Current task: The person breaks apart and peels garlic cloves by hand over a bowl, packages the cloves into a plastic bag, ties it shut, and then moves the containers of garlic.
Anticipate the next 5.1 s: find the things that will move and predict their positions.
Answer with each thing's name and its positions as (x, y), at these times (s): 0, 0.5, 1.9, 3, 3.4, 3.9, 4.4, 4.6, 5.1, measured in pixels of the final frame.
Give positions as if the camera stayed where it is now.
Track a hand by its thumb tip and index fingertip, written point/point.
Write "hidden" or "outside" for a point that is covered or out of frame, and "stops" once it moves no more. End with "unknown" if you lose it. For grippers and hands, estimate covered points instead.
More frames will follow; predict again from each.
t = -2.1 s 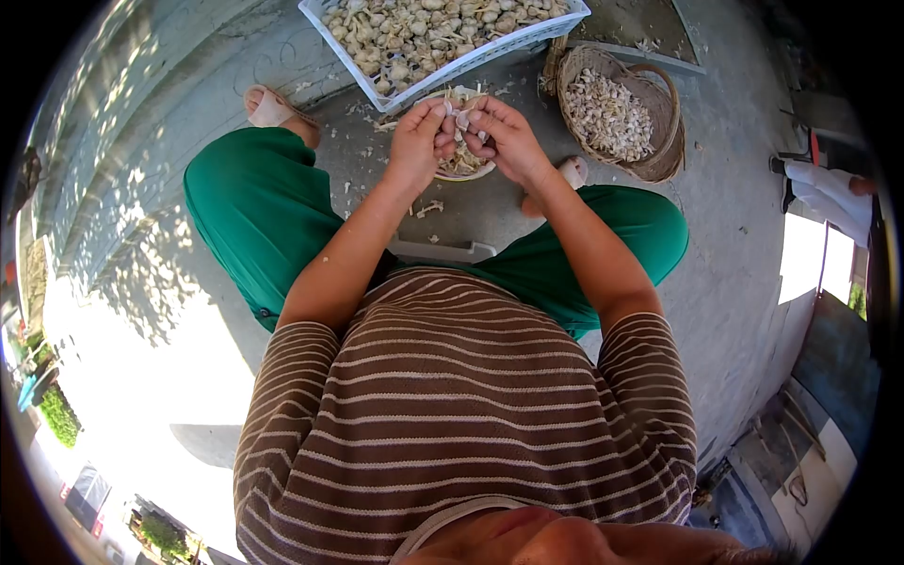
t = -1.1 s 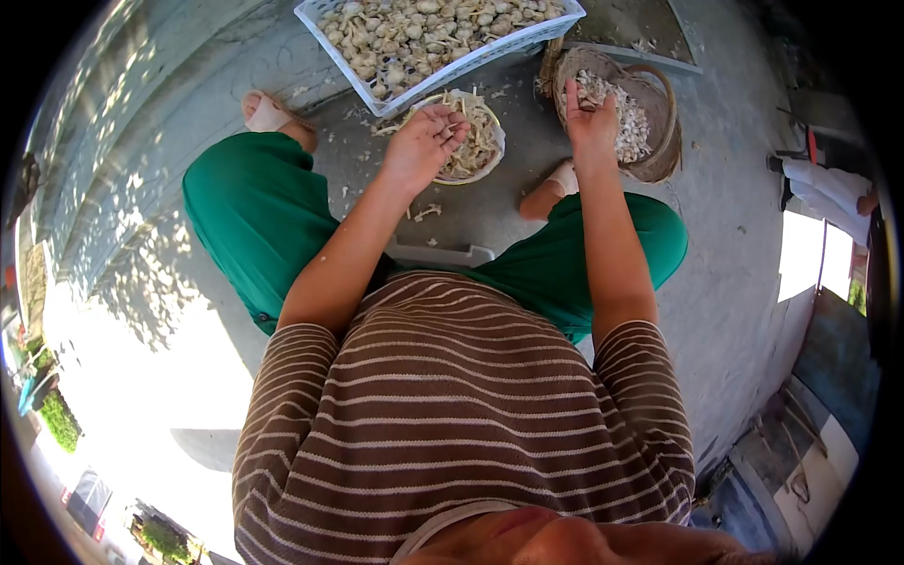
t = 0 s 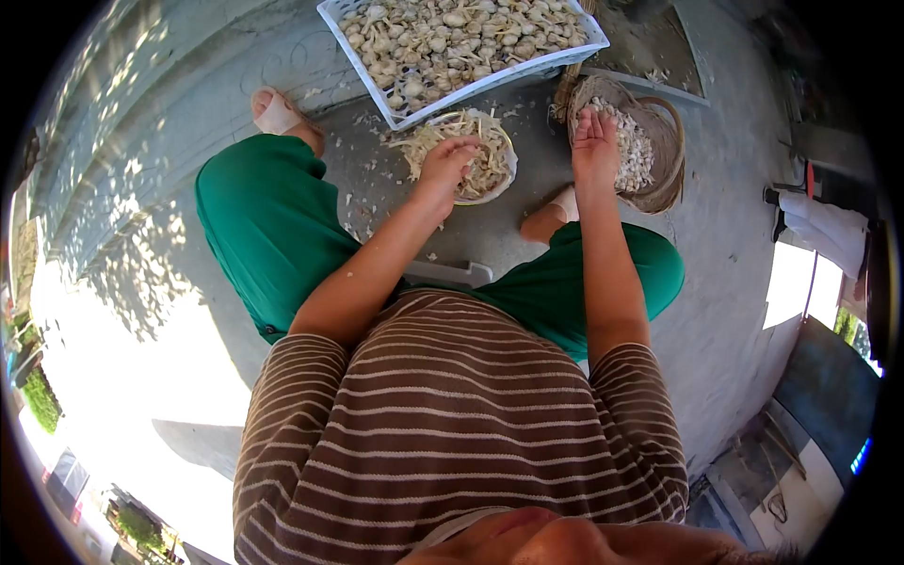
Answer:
garlic bulb: hidden (419, 98) (459, 129) (480, 145) (481, 147) (494, 144) (485, 147) stops
left hand: (468, 146)/(475, 140) (429, 129)/(439, 128) (434, 125)/(444, 129) (461, 140)/(465, 145) (462, 142)/(469, 143) (457, 141)/(462, 141) (483, 154)/(485, 155) (477, 153)/(481, 151) (457, 139)/(459, 139)
right hand: (607, 114)/(596, 110) (416, 95)/(412, 92) (460, 137)/(457, 120) (490, 139)/(485, 136) (478, 148)/(479, 145) (500, 133)/(484, 130) (485, 144)/(480, 143) (486, 139)/(482, 141) (489, 145)/(482, 130)

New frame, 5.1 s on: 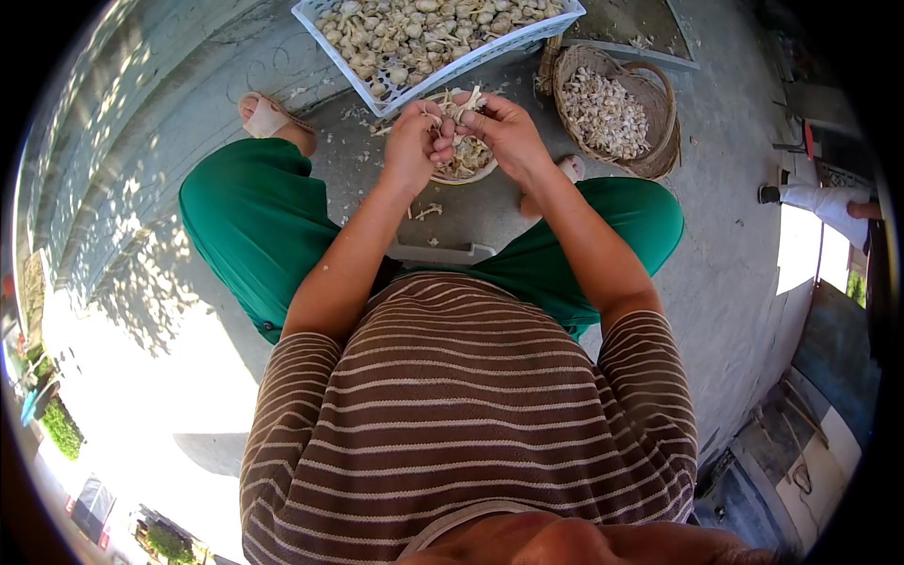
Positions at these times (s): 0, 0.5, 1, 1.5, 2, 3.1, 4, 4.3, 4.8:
garlic bulb: (460, 116) (459, 119) (454, 106) (452, 114) (456, 123) (458, 122) (467, 135) (505, 127) hidden
left hand: (434, 112)/(436, 111) (449, 118)/(450, 122) (455, 115)/(450, 118) (448, 115)/(443, 118) (440, 110)/(447, 114) (455, 122)/(460, 114) (445, 106)/(473, 112) (474, 113)/(488, 113) (449, 107)/(457, 105)
right hand: (466, 113)/(458, 101) (468, 114)/(467, 108) (465, 118)/(463, 105) (457, 124)/(459, 126) (474, 115)/(470, 138) (474, 113)/(475, 119) (484, 108)/(456, 122) (516, 104)/(501, 110) (512, 67)/(506, 64)

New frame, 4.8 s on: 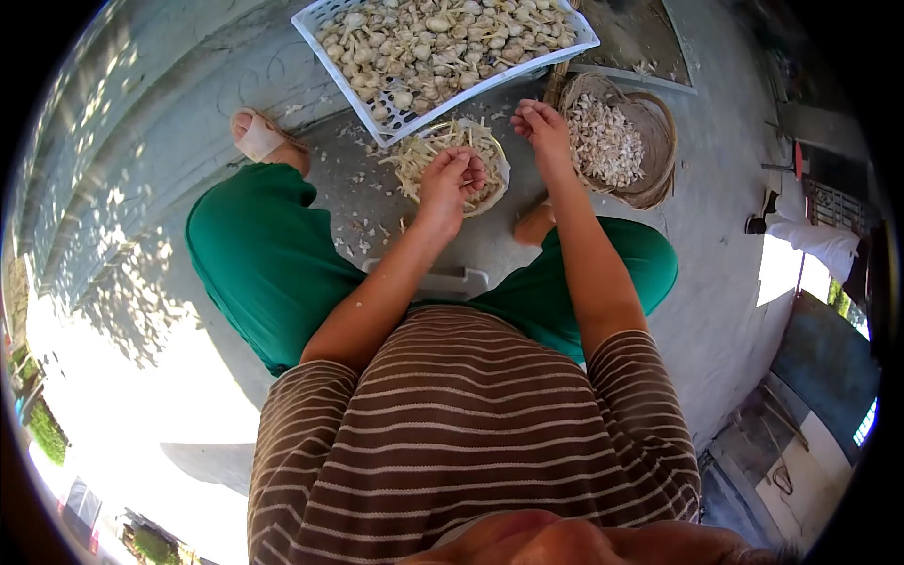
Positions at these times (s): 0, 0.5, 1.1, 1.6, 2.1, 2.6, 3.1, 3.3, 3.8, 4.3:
garlic bulb: hidden (432, 40) (440, 88) (466, 167) (475, 172) (479, 182) (469, 185) (467, 185) (462, 174) (467, 184)
left hand: (465, 155)/(473, 153) (431, 141)/(439, 138) (431, 140)/(435, 136) (454, 158)/(453, 149) (457, 164)/(459, 159) (479, 184)/(485, 178) (468, 173)/(475, 177) (460, 174)/(472, 178) (448, 164)/(464, 172) (457, 170)/(468, 173)
right hand: (528, 109)/(521, 104) (421, 58)/(419, 40) (433, 89)/(437, 96) (482, 154)/(462, 152) (487, 172)/(481, 158) (495, 171)/(486, 170) (476, 181)/(469, 173) (483, 179)/(472, 170) (483, 173)/(486, 162) (482, 183)/(479, 186)

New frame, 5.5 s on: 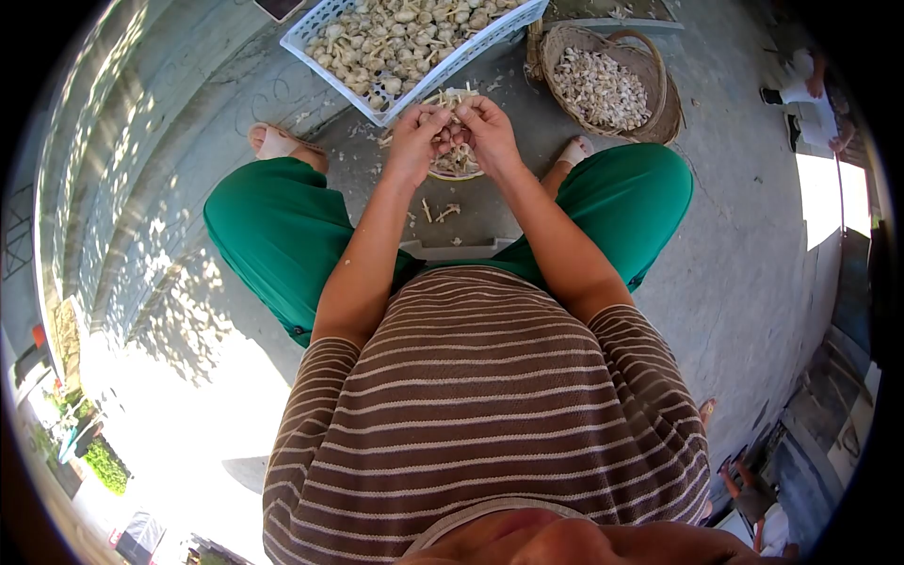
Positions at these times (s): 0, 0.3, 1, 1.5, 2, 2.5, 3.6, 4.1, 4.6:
garlic bulb: (449, 120) (445, 123) (450, 120) (433, 130) (437, 124) (445, 118) stops
left hand: (434, 109)/(441, 114) (450, 119)/(451, 119) (437, 114)/(438, 115) (428, 115)/(436, 113) (438, 118)/(442, 110) (451, 118)/(445, 116) (445, 121)/(439, 106) (442, 121)/(440, 110) (446, 114)/(441, 117)
right hand: (460, 107)/(457, 108) (461, 109)/(459, 111) (466, 109)/(457, 105) (561, 80)/(559, 76) (507, 85)/(506, 82) (460, 109)/(460, 108) (450, 117)/(452, 112) (461, 110)/(455, 110) (455, 109)/(455, 112)

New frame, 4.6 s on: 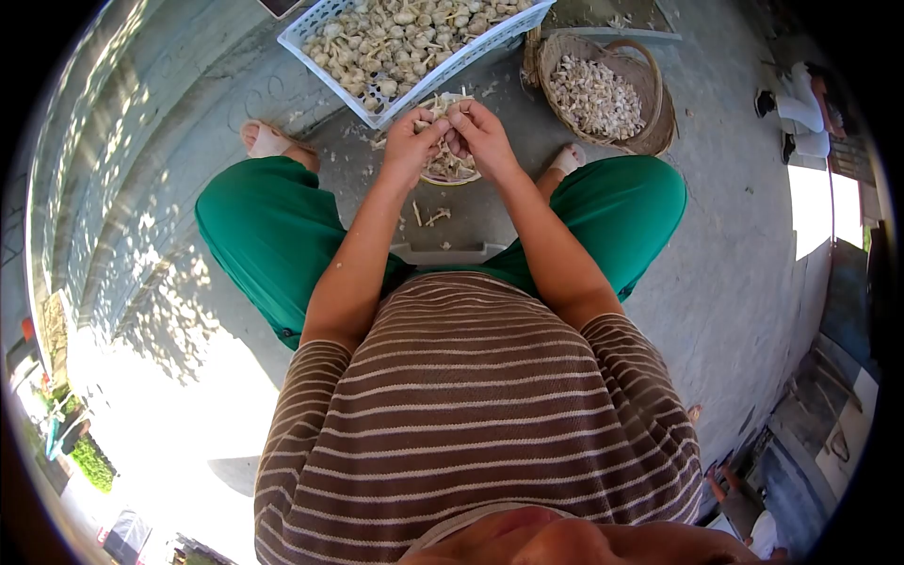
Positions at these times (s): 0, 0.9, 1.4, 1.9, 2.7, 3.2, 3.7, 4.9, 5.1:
left hand: (442, 120)/(437, 122) (426, 112)/(429, 115) (441, 118)/(441, 107) (428, 113)/(439, 121) (419, 114)/(436, 126) (447, 124)/(439, 115) (441, 118)/(440, 105) (438, 113)/(447, 112) (430, 112)/(443, 112)
right hand: (452, 115)/(451, 118) (457, 113)/(453, 115) (454, 112)/(454, 109) (441, 123)/(435, 108) (460, 112)/(446, 103) (453, 114)/(451, 107) (451, 122)/(458, 108) (441, 125)/(452, 117) (444, 123)/(453, 122)

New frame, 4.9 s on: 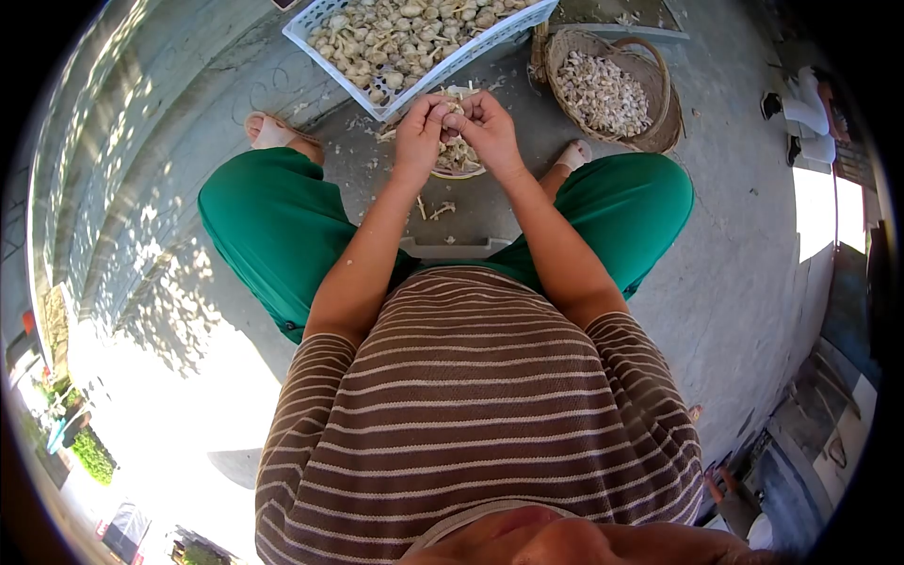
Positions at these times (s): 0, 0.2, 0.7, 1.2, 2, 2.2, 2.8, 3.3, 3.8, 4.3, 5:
garlic bulb: (451, 110) (450, 112) (451, 110) (457, 119) (566, 91) hidden hidden hidden hidden hidden hidden
garlic bulb: hidden hidden hidden hidden hidden hidden hidden (379, 74) (437, 111) (444, 122) (447, 120)
left hand: (445, 106)/(454, 105) (437, 105)/(450, 105) (438, 104)/(448, 104) (440, 108)/(447, 111) (452, 112)/(456, 108) (448, 110)/(455, 105) (384, 109)/(394, 106) (381, 103)/(384, 102) (432, 105)/(440, 108) (435, 114)/(434, 108) (443, 121)/(445, 111)
right hand: (449, 118)/(460, 110) (452, 116)/(460, 115) (454, 114)/(457, 109) (452, 120)/(456, 117) (581, 85)/(562, 77) (588, 75)/(569, 65) (368, 93)/(363, 91) (378, 89)/(386, 82) (446, 99)/(442, 107) (456, 117)/(454, 120) (462, 111)/(463, 116)

